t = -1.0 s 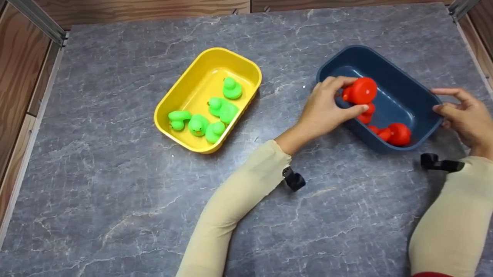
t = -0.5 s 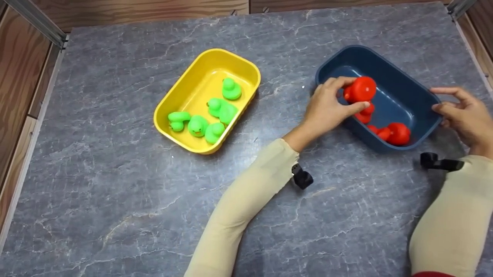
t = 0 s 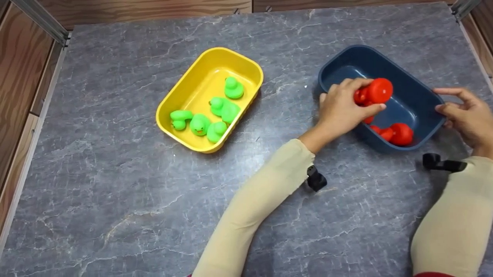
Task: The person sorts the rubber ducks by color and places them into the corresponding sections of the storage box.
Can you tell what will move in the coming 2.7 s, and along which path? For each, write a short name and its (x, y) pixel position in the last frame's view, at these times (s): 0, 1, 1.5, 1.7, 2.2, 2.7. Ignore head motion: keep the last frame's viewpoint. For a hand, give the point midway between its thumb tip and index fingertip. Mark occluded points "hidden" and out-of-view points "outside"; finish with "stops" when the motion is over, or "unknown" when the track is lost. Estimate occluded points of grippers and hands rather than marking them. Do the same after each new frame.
red rubber duck: (375, 92) (373, 102) (370, 105) (366, 108) (357, 107) (357, 107)
left hand: (381, 99) (379, 110) (378, 112) (377, 111) (368, 114) (347, 124)

